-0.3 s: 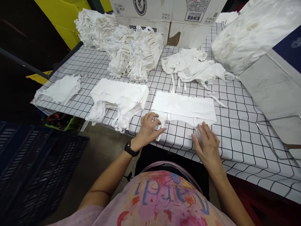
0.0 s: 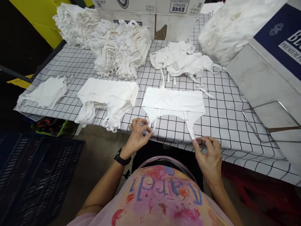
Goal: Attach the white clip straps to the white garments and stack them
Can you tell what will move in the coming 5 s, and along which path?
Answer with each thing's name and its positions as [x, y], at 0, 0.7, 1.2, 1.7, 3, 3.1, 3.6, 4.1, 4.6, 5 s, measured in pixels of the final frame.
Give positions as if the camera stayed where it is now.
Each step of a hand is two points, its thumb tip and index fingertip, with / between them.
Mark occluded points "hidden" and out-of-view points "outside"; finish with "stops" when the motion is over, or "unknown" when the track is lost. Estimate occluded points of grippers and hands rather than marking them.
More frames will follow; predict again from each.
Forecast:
left hand: [152, 132]/[150, 133] [149, 131]/[146, 137] [169, 110]/[169, 99] [164, 87]/[161, 90] [167, 100]/[171, 89] [166, 103]/[170, 91] [157, 101]/[151, 89] [144, 106]/[153, 103] [143, 110]/[150, 110] [147, 111]/[155, 108]
right hand: [194, 141]/[197, 140] [201, 139]/[199, 138] [184, 108]/[188, 99] [188, 107]/[189, 100] [192, 103]/[199, 94] [186, 102]/[191, 91] [192, 101]/[200, 93] [200, 100]/[199, 97] stops

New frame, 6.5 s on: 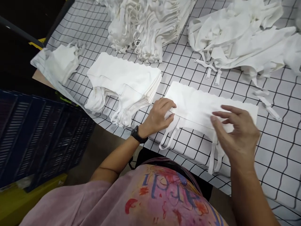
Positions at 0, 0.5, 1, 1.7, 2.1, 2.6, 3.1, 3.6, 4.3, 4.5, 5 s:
white camisole top with straps: [207, 113] [208, 112] [208, 108] [218, 120] [221, 123] [220, 122] [221, 124] [220, 123] [218, 121] stops
left hand: [173, 112]/[176, 110] [178, 123]/[178, 119] [181, 122]/[180, 117] [195, 127]/[188, 129] [200, 133]/[192, 132] [198, 132]/[190, 130] [198, 132]/[191, 133] [200, 133]/[192, 132] [196, 129]/[190, 131] [196, 130]/[190, 131] [194, 128]/[189, 129]
right hand: [213, 117]/[213, 113] [183, 115]/[182, 114] [191, 115]/[189, 114] [200, 130]/[204, 125] [203, 131]/[206, 128] [203, 129]/[206, 127] [199, 130]/[202, 129] [196, 130]/[200, 128] [196, 130]/[200, 127] [198, 129]/[199, 127] [197, 133]/[202, 133]

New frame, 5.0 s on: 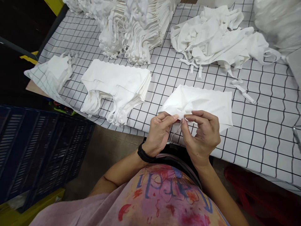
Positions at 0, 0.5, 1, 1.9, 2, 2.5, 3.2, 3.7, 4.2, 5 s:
white camisole top with straps: [199, 105] [199, 106] [198, 106] [198, 105] [198, 105] [198, 106] [199, 106] [198, 108] [200, 108] [216, 128]
left hand: [180, 114]/[177, 117] [184, 116]/[177, 120] [181, 115]/[178, 119] [181, 114]/[179, 116] [181, 114]/[178, 117] [184, 115]/[178, 113] [182, 113]/[176, 116] [182, 115]/[176, 112] [182, 115]/[177, 111] [200, 133]/[193, 127]
right hand: [184, 120]/[187, 118] [184, 120]/[185, 121] [182, 120]/[187, 121] [185, 119]/[188, 117] [186, 119]/[188, 117] [185, 119]/[187, 118] [190, 119]/[191, 118] [222, 110]/[228, 104] [224, 101]/[228, 102] [223, 142]/[227, 139]

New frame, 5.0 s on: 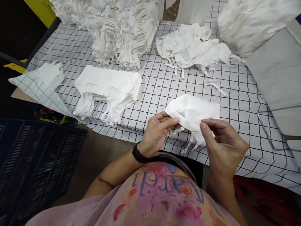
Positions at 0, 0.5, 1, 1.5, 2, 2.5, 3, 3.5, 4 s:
white camisole top with straps: [194, 114] [197, 117] [196, 116] [196, 116] [195, 116] [195, 116] [195, 115] [195, 116] [191, 120]
left hand: [181, 118]/[177, 116] [191, 128]/[182, 124] [190, 129]/[182, 124] [189, 126]/[182, 123] [186, 125]/[179, 123] [185, 125]/[178, 124] [185, 125]/[179, 123] [185, 125]/[178, 123] [172, 123]/[168, 125]
right hand: [201, 125]/[203, 122] [191, 128]/[189, 131] [189, 127]/[188, 129] [191, 127]/[189, 127] [186, 130]/[185, 128] [186, 131]/[185, 129] [186, 130]/[186, 129] [186, 130]/[187, 131] [233, 145]/[233, 150]

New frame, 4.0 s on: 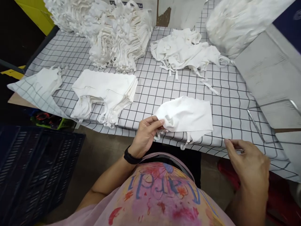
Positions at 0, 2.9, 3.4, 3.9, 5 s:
white camisole top with straps: [184, 117] hidden hidden [164, 130] [205, 139]
left hand: [166, 121]/[163, 123] [55, 104]/[61, 102] [43, 126]/[35, 128] [61, 96]/[66, 96] [189, 139]/[181, 119]

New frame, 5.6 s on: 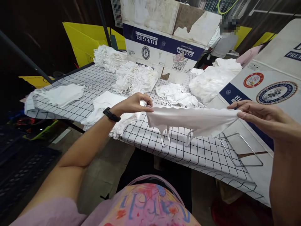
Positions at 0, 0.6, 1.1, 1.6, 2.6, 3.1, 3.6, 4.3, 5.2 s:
white camisole top with straps: [190, 121] [188, 99] [182, 95] [176, 100] [184, 100] [101, 149] [117, 112] [124, 109] [122, 108]
left hand: [154, 111]/[152, 109] [151, 73]/[152, 73] [144, 71]/[148, 70] [146, 75]/[150, 76] [135, 75]/[141, 74] [34, 107]/[26, 98] [93, 93]/[96, 90] [104, 95]/[108, 92] [118, 106]/[119, 99]
right hand: [235, 115]/[234, 115] [235, 104]/[238, 101] [224, 98]/[224, 89] [216, 101]/[216, 100] unknown

